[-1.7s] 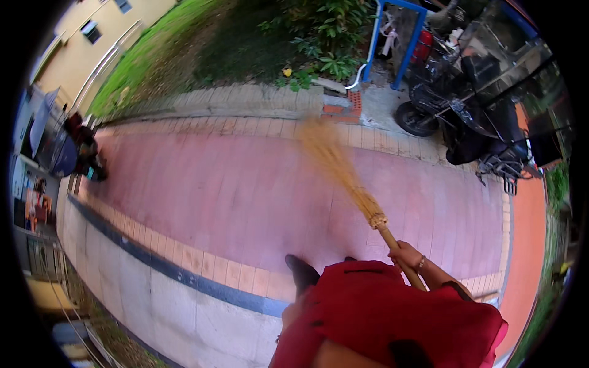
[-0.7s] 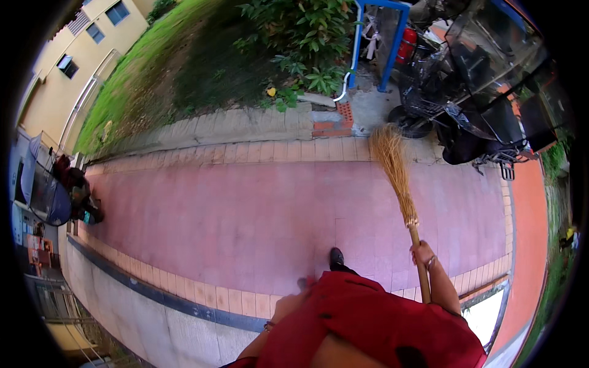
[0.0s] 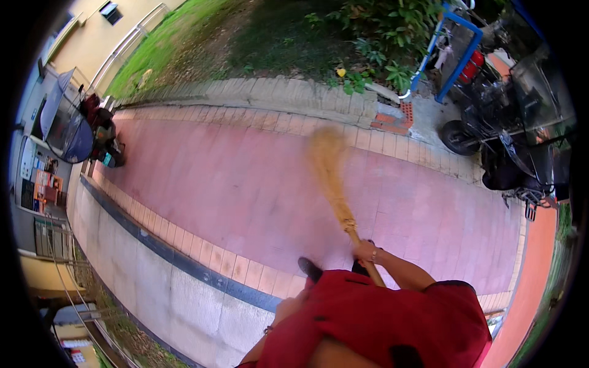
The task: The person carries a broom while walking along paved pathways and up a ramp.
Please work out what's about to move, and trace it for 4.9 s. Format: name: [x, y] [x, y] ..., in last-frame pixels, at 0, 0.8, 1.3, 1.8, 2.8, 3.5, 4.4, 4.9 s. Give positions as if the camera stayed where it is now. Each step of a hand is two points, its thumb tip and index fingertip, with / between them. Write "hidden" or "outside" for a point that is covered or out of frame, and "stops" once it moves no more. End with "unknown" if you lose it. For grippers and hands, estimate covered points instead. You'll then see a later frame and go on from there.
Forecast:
straw broom with bamboo handle: [348, 224] [348, 232] [279, 175] [206, 179] [218, 124] [209, 105] [170, 103] [168, 102]
left hand: [308, 304]/[308, 291] [262, 269]/[262, 261] [217, 258]/[219, 251] [183, 244]/[187, 237] [183, 180]/[185, 180] [182, 156]/[183, 155] [166, 132]/[168, 135] [153, 124]/[154, 128]
right hand: [354, 252]/[357, 253] [348, 271]/[351, 274] [281, 197]/[286, 201] [214, 203]/[218, 204] [222, 138]/[225, 138] [215, 114]/[218, 114] [177, 105]/[179, 104] [174, 102]/[175, 101]

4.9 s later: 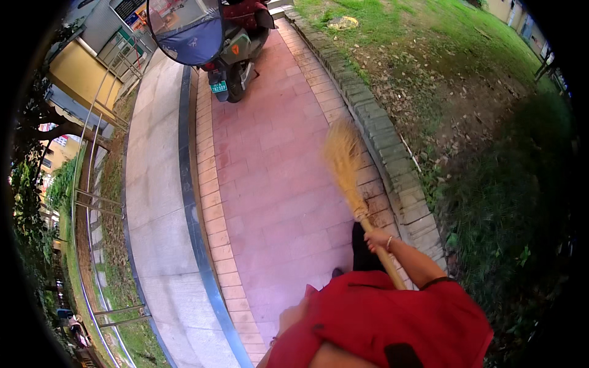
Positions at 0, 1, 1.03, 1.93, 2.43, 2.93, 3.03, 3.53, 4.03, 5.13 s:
straw broom with bamboo handle: [361, 214] [344, 81] [343, 76] [312, 6] [303, 12] [306, 29] [308, 33] [330, 55] [335, 59] [314, 72]
left hand: [310, 308]/[306, 298] [308, 127]/[305, 130] [307, 122]/[304, 124] [286, 41]/[284, 45] [282, 33]/[279, 39] [283, 41]/[280, 47] [282, 42]/[279, 47] [281, 51]/[281, 51] [294, 75]/[294, 75] [280, 161]/[276, 162]
right hand: [366, 236]/[370, 236] [356, 97]/[361, 97] [354, 91]/[358, 91] [316, 12]/[318, 12] [306, 16]/[307, 15] [321, 32]/[319, 30] [325, 34]/[323, 33] [350, 50]/[342, 49] [362, 58]/[358, 56] [335, 82]/[333, 81]

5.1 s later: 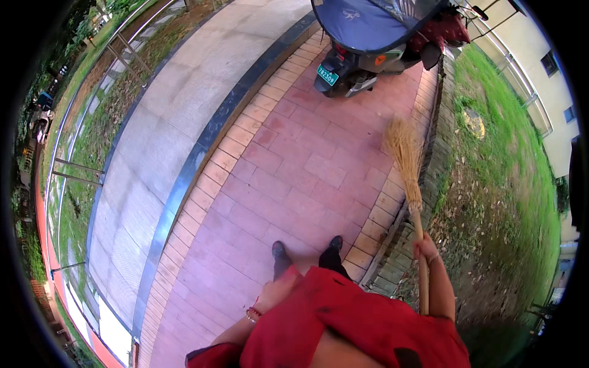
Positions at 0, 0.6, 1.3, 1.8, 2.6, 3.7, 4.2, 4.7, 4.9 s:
straw broom with bamboo handle: [415, 206] [329, 230] [301, 115] [311, 61] [318, 191] [353, 246] [336, 275] [353, 303] [352, 292]
left hand: [295, 290]/[293, 280] [269, 288]/[268, 272] [234, 227]/[235, 210] [227, 197]/[223, 193] [263, 239]/[258, 231] [328, 325]/[323, 317] [306, 346]/[299, 338] [297, 359]/[292, 351] [295, 364]/[292, 357]
right hand: [414, 242]/[415, 235] [349, 268]/[353, 256] [314, 158]/[319, 147] [316, 79]/[318, 74] [363, 211]/[352, 198] [390, 267]/[382, 252] [379, 305]/[373, 289] [371, 318]/[376, 324] [362, 291]/[353, 301]

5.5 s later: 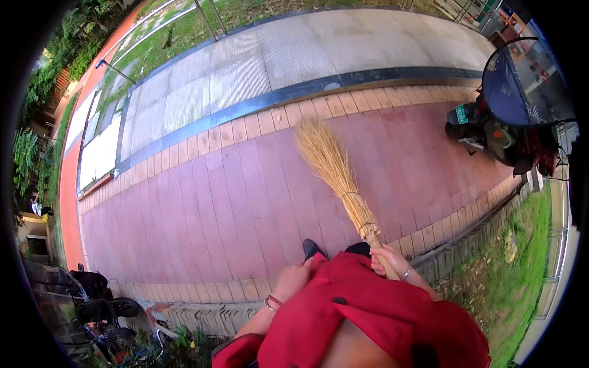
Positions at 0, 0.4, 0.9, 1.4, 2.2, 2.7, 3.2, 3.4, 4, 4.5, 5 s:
straw broom with bamboo handle: [370, 233] [396, 160] [312, 181] [303, 188] [232, 241] [252, 275] [163, 245] [168, 235] [152, 215] [142, 225] [115, 207]
left hand: [309, 271]/[311, 260] [286, 250]/[288, 239] [265, 211]/[265, 199] [214, 198]/[221, 191] [181, 212]/[187, 210] [145, 221]/[150, 216] [126, 203]/[131, 199] [118, 192]/[123, 188] [111, 185]/[115, 184] [109, 188]/[112, 188] [95, 180]/[98, 180]
right hand: [375, 248]/[376, 254] [394, 172]/[395, 177] [317, 199]/[323, 200] [296, 209]/[302, 209] [214, 260]/[228, 259] [238, 279]/[237, 283] [151, 255]/[161, 259] [155, 244]/[163, 247] [143, 228]/[150, 224] [130, 232]/[137, 236] [107, 214]/[112, 215]

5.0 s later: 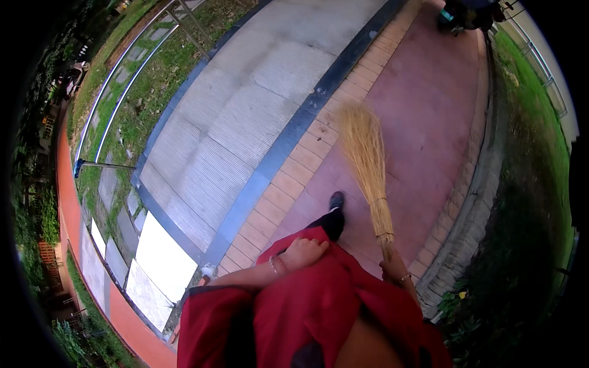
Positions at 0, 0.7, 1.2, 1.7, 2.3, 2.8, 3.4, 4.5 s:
straw broom with bamboo handle: [385, 238] [248, 197] [243, 203] [213, 191] [239, 127] [185, 87] [208, 61] [208, 54]
left hand: [321, 251]/[322, 246] [193, 234]/[197, 226] [174, 213]/[179, 206] [170, 198]/[178, 187] [165, 158]/[171, 152] [162, 127]/[167, 123] [158, 97]/[162, 95] [222, 35]/[217, 46]
right hand: [382, 262]/[388, 254] [244, 217]/[249, 217] [229, 224]/[236, 226] [203, 212]/[209, 214] [230, 142]/[234, 142] [184, 97]/[189, 96] [207, 67]/[208, 66] [214, 42]/[216, 46]

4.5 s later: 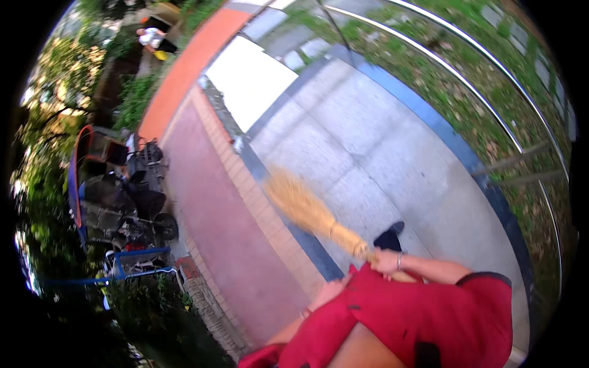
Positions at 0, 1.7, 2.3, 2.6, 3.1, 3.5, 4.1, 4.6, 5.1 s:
straw broom with bamboo handle: [362, 250] [419, 271] [399, 255] [459, 237] [397, 220] [346, 217] [424, 194] [483, 175] [395, 135]
left hand: [350, 291]/[350, 274] [389, 320]/[390, 307] [349, 308]/[347, 295] [350, 299]/[349, 287] [360, 279]/[361, 264] [366, 259]/[362, 247] [385, 231]/[381, 216] [392, 210]/[393, 197] [360, 176]/[362, 162]
right hand: [373, 267]/[376, 262] [431, 291]/[435, 283] [405, 273]/[402, 265] [456, 256]/[457, 258] [401, 244]/[403, 247] [352, 229]/[356, 229] [427, 210]/[429, 213] [477, 196]/[481, 195] [399, 155]/[402, 156]

